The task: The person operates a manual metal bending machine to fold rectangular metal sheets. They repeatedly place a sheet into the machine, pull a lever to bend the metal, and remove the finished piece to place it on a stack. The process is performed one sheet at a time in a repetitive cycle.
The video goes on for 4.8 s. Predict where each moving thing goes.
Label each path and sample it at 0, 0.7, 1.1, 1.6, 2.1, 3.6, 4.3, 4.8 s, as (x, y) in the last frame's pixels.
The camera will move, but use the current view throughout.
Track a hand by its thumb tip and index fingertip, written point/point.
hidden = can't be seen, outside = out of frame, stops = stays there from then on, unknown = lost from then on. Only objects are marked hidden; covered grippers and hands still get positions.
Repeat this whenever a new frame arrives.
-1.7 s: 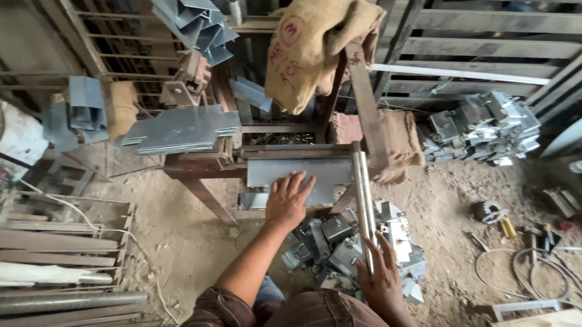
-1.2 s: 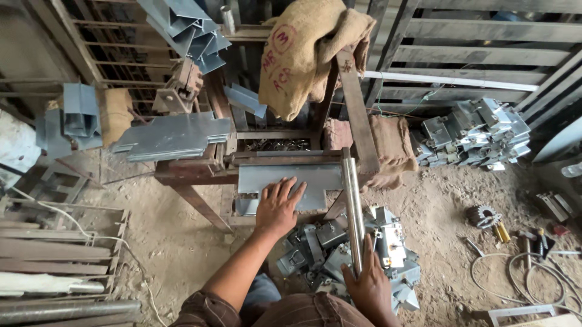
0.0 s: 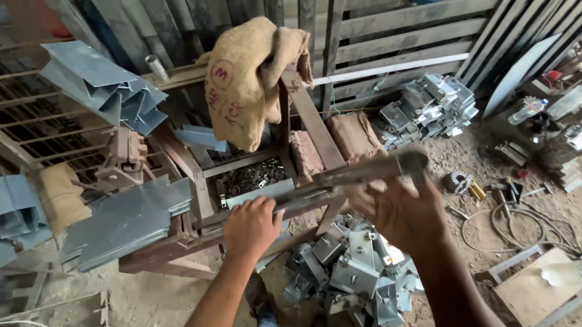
notched metal sheet: (262, 198) (268, 188) (268, 187) (278, 226) (269, 227) (276, 223) (278, 225) (280, 210)
steel pipe bending lever: (366, 173) (318, 100) stops
left hand: (281, 210)/(270, 208) (286, 171)/(255, 168) (283, 166)/(252, 163) (284, 225)/(248, 204) (277, 221)/(238, 205) (247, 245)/(229, 217) (266, 233)/(268, 237) (273, 211)/(265, 214)
right hand: (408, 158)/(368, 161) (319, 180)/(326, 173) (302, 182)/(320, 171) (311, 236)/(318, 228) (300, 244)/(301, 243) (317, 243)/(299, 235) (315, 229)/(316, 225) (310, 211)/(325, 210)

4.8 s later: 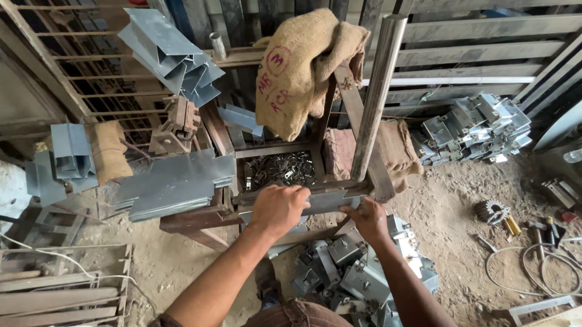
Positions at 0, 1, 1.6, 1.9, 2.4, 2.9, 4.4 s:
notched metal sheet: (314, 203) (312, 191) (308, 195) (305, 200) (307, 194) (304, 196) (317, 184)
left hand: (309, 202)/(301, 203) (302, 186)/(300, 180) (299, 190)/(297, 188) (302, 191)/(301, 188) (299, 190)/(300, 182) (299, 183)/(297, 181) (306, 170)/(299, 170)
right hand: (341, 210)/(356, 212) (283, 210)/(304, 182) (285, 217)/(299, 187) (286, 218)/(310, 186) (285, 218)/(313, 181) (283, 218)/(313, 184) (286, 212)/(318, 183)

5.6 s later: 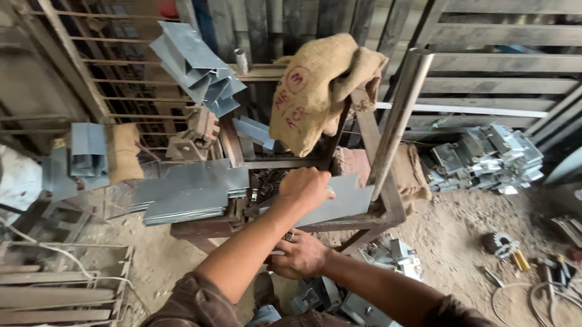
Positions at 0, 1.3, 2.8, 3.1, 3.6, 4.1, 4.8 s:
notched metal sheet: (323, 204) (324, 195) (310, 237) (310, 233) (311, 234) (308, 229) (328, 194)
steel pipe bending lever: (397, 125) (397, 125) (391, 286) (396, 285) (401, 288) (404, 286) (397, 127)
left hand: (334, 196)/(322, 185) (333, 193)/(316, 179) (332, 269)/(345, 235) (331, 267)/(347, 235) (323, 258)/(346, 236) (320, 251)/(342, 235) (340, 188)/(331, 171)
right hand: (274, 268)/(268, 260) (365, 192)/(374, 184) outside/(404, 306) outside/(404, 311) outside/(410, 318) (395, 325)/(412, 298) (380, 132)/(403, 120)

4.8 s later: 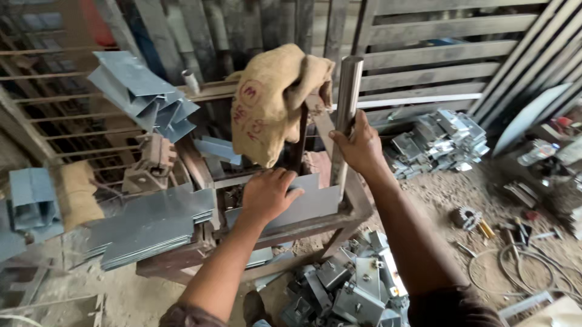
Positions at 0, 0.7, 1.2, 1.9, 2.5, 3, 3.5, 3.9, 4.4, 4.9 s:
notched metal sheet: (291, 202) (293, 200) (293, 222) (284, 238) (280, 236) (274, 240) (284, 257) (303, 283) (297, 268) (293, 263)
left hand: (302, 193)/(291, 178) (304, 188)/(290, 177) (304, 213)/(288, 198) (271, 278)/(241, 234) (285, 270)/(289, 267) (288, 279)/(284, 271) (265, 298)/(265, 281) (251, 293)/(260, 290) (251, 281)/(258, 275) (251, 273)/(256, 270)
right hand: (330, 133)/(350, 118) (320, 210)/(345, 182) (326, 232)/(332, 220) (310, 267)/(297, 261) (310, 297)/(296, 290) (347, 292)/(340, 285) (364, 259)/(350, 249) (372, 256)/(347, 255) (348, 241)/(337, 241) (342, 235)/(333, 238)

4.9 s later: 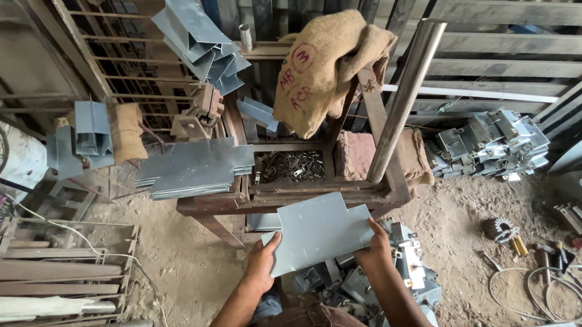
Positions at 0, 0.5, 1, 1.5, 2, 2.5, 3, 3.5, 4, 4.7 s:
notched metal sheet: (318, 233) (318, 229) (327, 235) (334, 233) (325, 233) (332, 235) (323, 232) (323, 220) (317, 214) (315, 206)
left hand: (278, 234)/(282, 232) (275, 225)/(281, 223) (287, 239)/(291, 239) (292, 241)/(297, 243) (284, 241)/(292, 236) (292, 246)/(297, 248) (286, 237)/(292, 233) (287, 215)/(288, 219) (281, 205)/(284, 214) (277, 207)/(278, 211)
right hand: (371, 218)/(361, 219) (373, 220)/(360, 212) (381, 211)/(365, 206) (383, 209)/(366, 205) (373, 212)/(361, 209) (383, 210)/(365, 203) (375, 208)/(359, 201) (370, 208)/(359, 200) (368, 201)/(361, 199) (358, 213)/(349, 212)

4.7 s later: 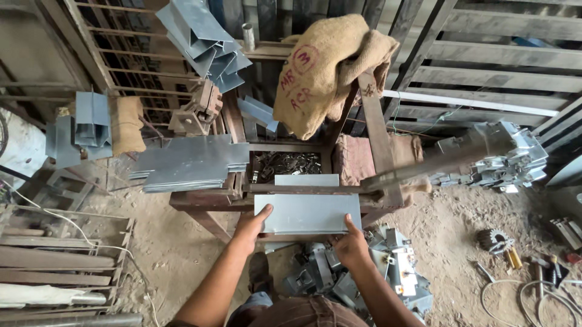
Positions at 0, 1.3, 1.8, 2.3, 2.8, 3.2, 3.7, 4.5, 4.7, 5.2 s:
right hand: (350, 216)/(342, 215) (345, 204)/(344, 209) stops

